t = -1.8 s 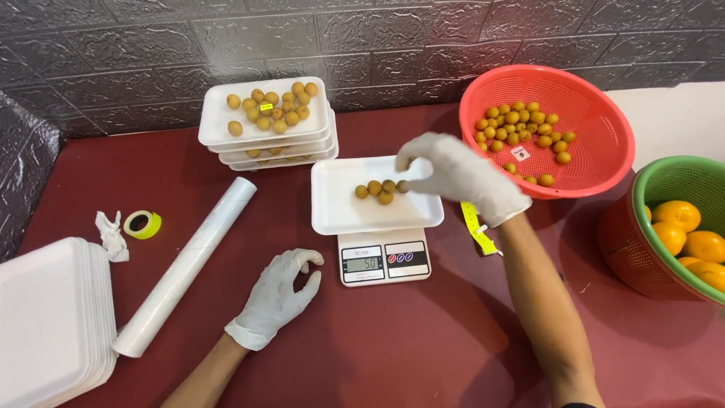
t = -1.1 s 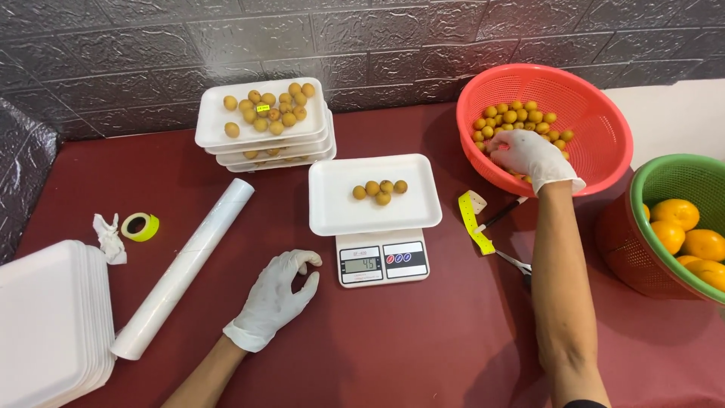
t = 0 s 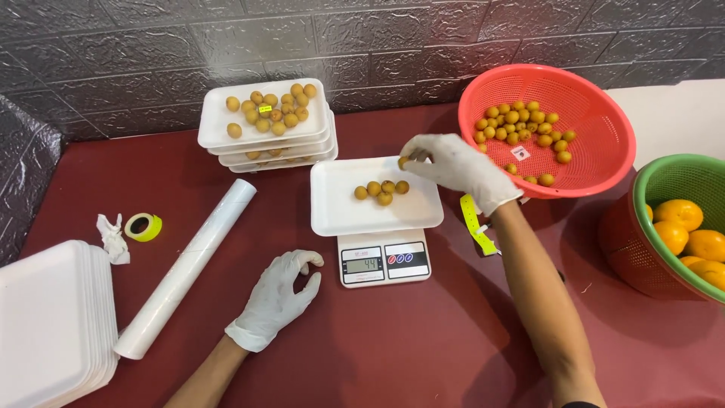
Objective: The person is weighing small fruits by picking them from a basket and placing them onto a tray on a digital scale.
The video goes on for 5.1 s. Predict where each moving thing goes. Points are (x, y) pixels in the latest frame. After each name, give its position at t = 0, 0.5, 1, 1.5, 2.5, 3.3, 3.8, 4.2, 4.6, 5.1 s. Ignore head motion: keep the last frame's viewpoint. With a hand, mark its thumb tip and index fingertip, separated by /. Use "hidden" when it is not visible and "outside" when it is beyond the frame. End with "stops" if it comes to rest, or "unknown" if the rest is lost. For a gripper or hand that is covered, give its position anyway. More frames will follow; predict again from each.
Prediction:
small yellow-brown fruit: (403, 163) (397, 174) stops
right hand: (407, 169)/(405, 158) (397, 179)/(395, 168) (499, 116)/(491, 110) (559, 163)/(553, 152) (551, 175)/(548, 166) (377, 175)/(376, 162) (384, 160)/(381, 154) (496, 130)/(498, 125) (513, 168)/(510, 168) (517, 170)/(508, 161)

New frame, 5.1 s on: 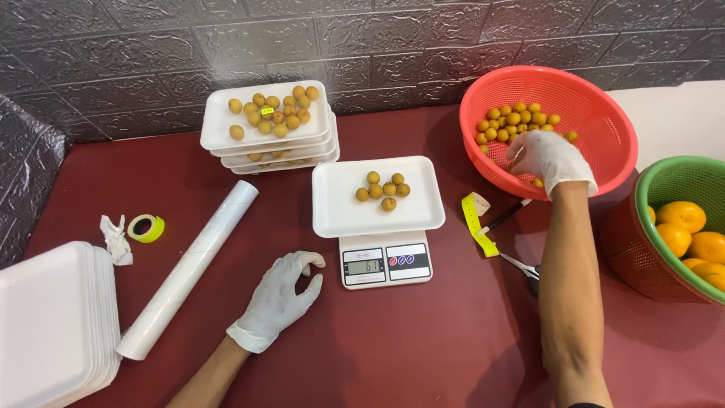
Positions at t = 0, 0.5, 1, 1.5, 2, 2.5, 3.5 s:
small yellow-brown fruit: (512, 168) (401, 148) (386, 168) stops
small yellow-brown fruit: (547, 182) (547, 182) (547, 182) (547, 182) (547, 182) (542, 181) (374, 196)
right hand: (519, 172)/(510, 163) (401, 155)/(398, 147) (381, 174)/(383, 167) (416, 140)/(414, 135) (537, 185)/(530, 175) (546, 192)/(537, 181) (374, 209)/(371, 191)

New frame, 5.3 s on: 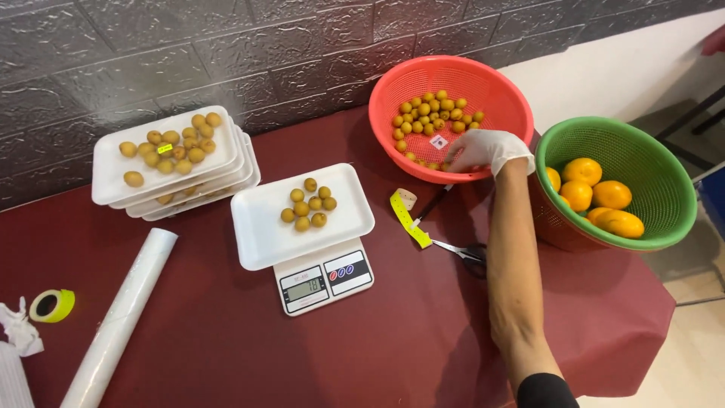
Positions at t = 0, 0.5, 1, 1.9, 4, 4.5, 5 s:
small yellow-brown fruit: hidden hidden (430, 133) (291, 196) stops
right hand: (448, 176)/(447, 164) (446, 177)/(440, 168) (428, 146)/(426, 131) (296, 207)/(293, 191) (417, 156)/(403, 158) (417, 161)/(406, 158) (422, 164)/(410, 164)

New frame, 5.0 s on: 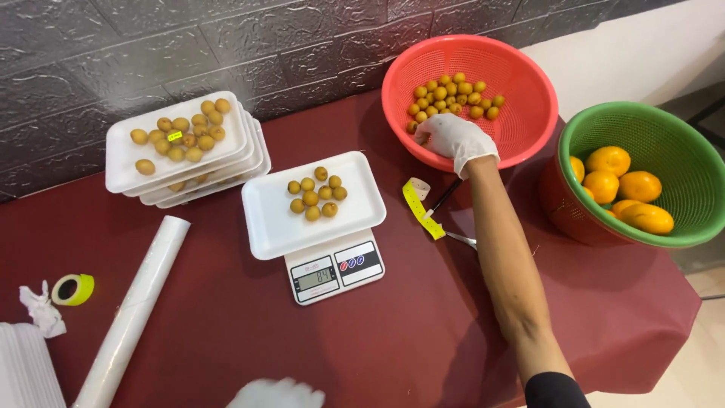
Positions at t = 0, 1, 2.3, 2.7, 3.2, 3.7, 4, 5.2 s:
small yellow-brown fruit: hidden hidden hidden hidden hidden (402, 108) (346, 145) (347, 185)
left hand: outside (205, 237)/(228, 241) (215, 223)/(239, 230) (216, 223)/(239, 230) (229, 230)/(235, 211) (237, 229)/(243, 211) (242, 227)/(245, 214) (247, 225)/(245, 216)
right hand: (432, 149)/(420, 148) (351, 169)/(349, 152) (445, 123)/(438, 107) (443, 128)/(438, 111) (449, 132)/(448, 124) (402, 123)/(402, 105) (347, 160)/(342, 140) (370, 142)/(366, 135)

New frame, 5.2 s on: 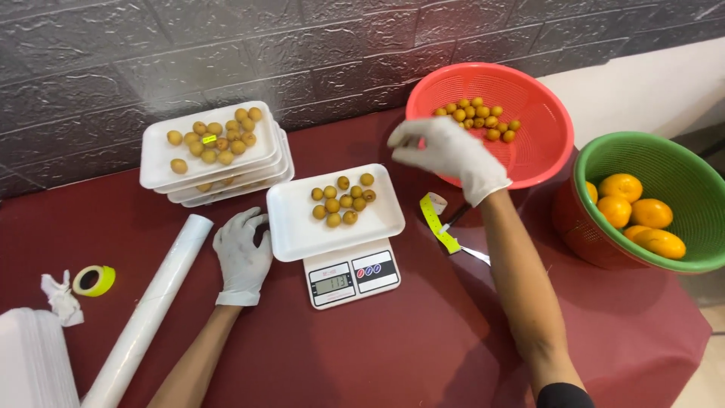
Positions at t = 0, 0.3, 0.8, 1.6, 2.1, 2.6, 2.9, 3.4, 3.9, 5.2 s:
small yellow-brown fruit: hidden hidden hidden (440, 134) (367, 208) (366, 212) (372, 208) stops
right hand: (396, 155)/(392, 148) (482, 72)/(468, 70) (471, 136)/(469, 127) (439, 141)/(443, 113) (374, 220)/(365, 202) (367, 224)/(362, 203) (390, 175)/(394, 166) (395, 181)/(398, 169) (491, 140)/(492, 125) (447, 168)/(435, 159)

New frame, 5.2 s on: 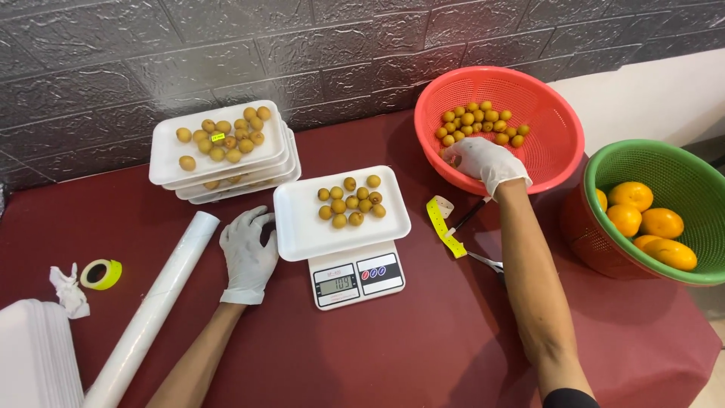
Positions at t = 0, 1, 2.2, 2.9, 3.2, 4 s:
right hand: (455, 172)/(442, 163) (322, 210)/(319, 194) (451, 128)/(439, 119) (448, 165)/(449, 152) (472, 143)/(466, 134) (350, 213)/(341, 194)

